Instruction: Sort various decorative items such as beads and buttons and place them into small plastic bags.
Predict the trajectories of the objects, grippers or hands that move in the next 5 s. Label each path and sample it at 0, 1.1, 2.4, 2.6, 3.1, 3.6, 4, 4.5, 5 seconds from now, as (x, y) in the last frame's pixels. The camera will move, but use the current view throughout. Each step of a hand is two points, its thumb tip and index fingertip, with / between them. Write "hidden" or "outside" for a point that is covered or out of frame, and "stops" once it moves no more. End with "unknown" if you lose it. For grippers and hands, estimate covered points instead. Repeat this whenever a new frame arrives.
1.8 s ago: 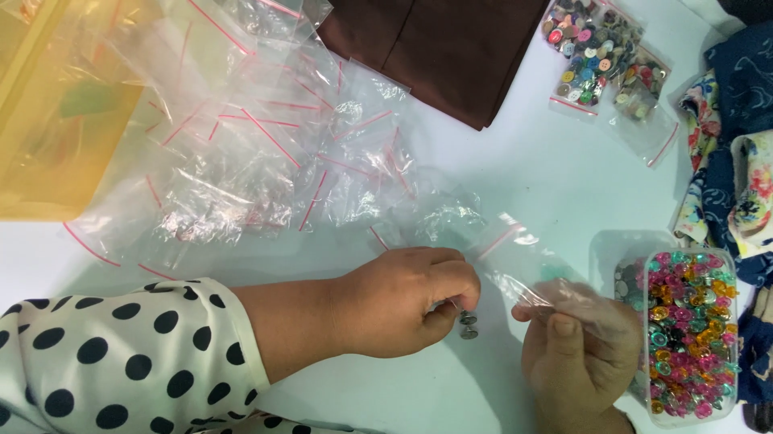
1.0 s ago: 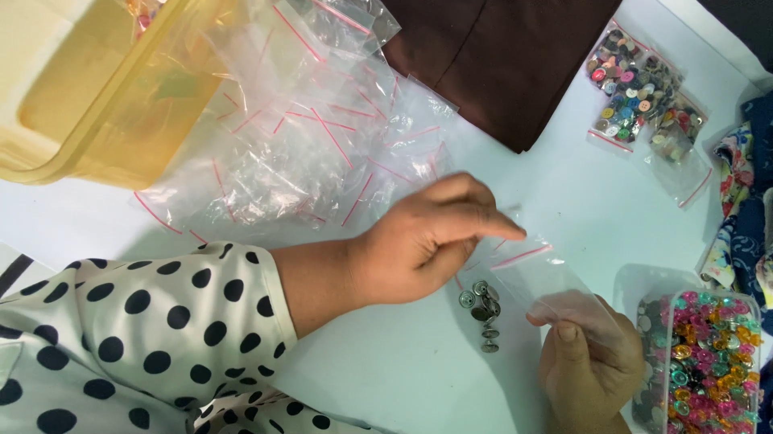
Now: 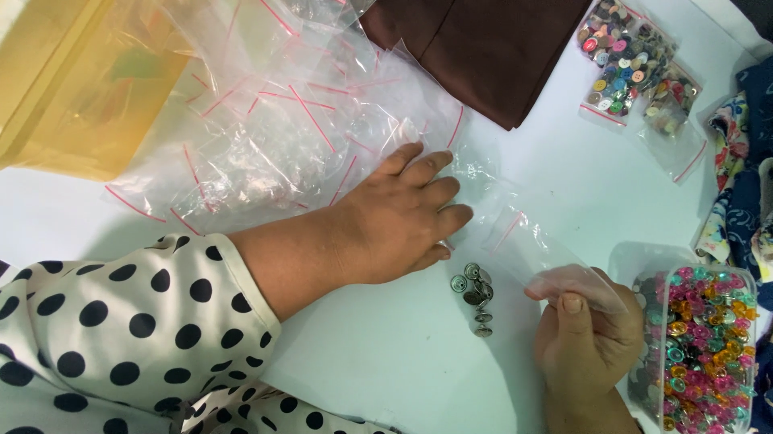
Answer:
small clear zip bag with red seal: (553, 263) (539, 283) (499, 280) (497, 286) (495, 295) (498, 296) (495, 295) (493, 299) (494, 304)
left hand: (446, 259)/(466, 216) (486, 275)/(474, 275) (492, 283)/(477, 274) (484, 292)/(480, 283) (485, 306)/(492, 297) (486, 302)/(489, 298) (483, 306)/(497, 297) (481, 309)/(491, 303) (480, 321)/(495, 307)
right hand: (573, 293)/(556, 286) (547, 337)/(588, 320) (487, 316)/(500, 298) (487, 317)/(496, 299) (491, 305)/(501, 299) (485, 304)/(495, 294) (481, 303)/(488, 291) (480, 310)/(485, 299) (485, 316)/(478, 312)

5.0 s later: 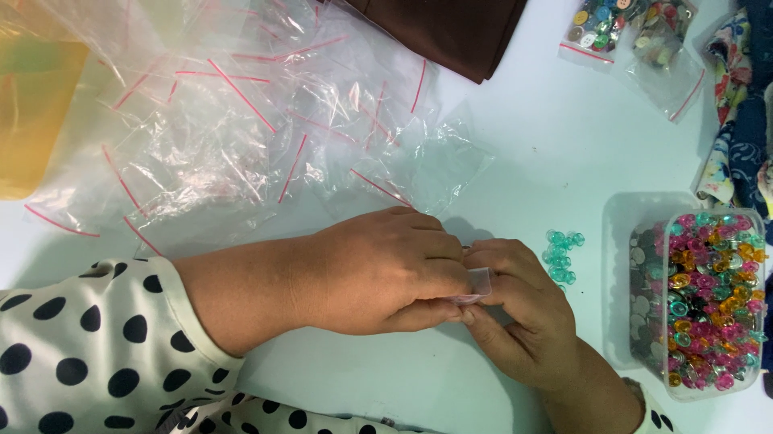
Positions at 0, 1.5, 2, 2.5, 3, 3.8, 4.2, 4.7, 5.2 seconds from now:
small clear zip bag with red seal: (475, 287) (469, 299) (464, 307) (453, 317) (437, 337) (471, 308) (466, 291) (480, 289) (486, 287)
left hand: (460, 308)/(475, 290) (460, 274)/(467, 276) (453, 276)/(461, 280) (461, 285)/(463, 278) (462, 295)/(455, 285) (458, 259)/(458, 259) (453, 261)/(467, 258) (455, 279)/(459, 263) (464, 267)/(453, 260)
right hand: (466, 302)/(459, 297) (513, 303)/(501, 267) (470, 303)/(465, 291) (484, 343)/(452, 317) (482, 345)/(456, 322) (492, 377)/(485, 279) (450, 310)/(489, 256) (491, 291)/(493, 281) (479, 279)/(481, 269)

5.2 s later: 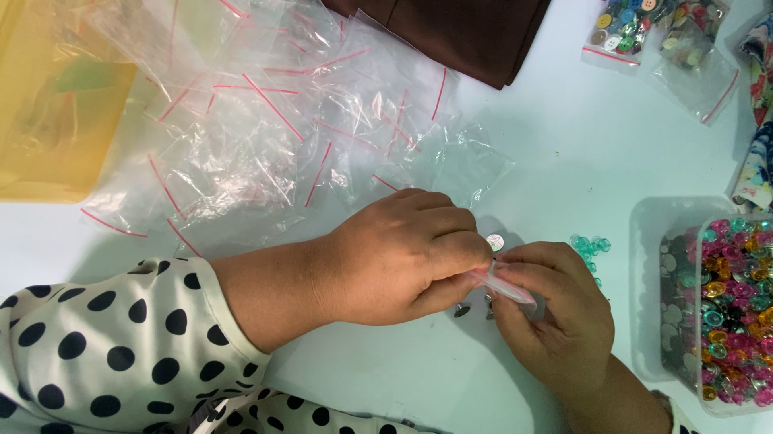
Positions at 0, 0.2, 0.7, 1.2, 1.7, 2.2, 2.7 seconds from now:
small clear zip bag with red seal: (507, 289) (510, 293) (508, 308) (497, 312) (479, 317) (494, 309) (500, 308)
left hand: (485, 268)/(474, 261) (485, 276)/(478, 268) (470, 297)/(474, 287) (452, 288)/(445, 290) (446, 278)/(441, 292) (450, 271)/(457, 275) (468, 276)/(464, 267)
right hand: (501, 282)/(502, 272) (508, 282)/(501, 276) (514, 290)/(520, 280) (508, 290)/(507, 285) (504, 300)/(488, 291) (503, 293)/(503, 286) (500, 293)/(500, 287)

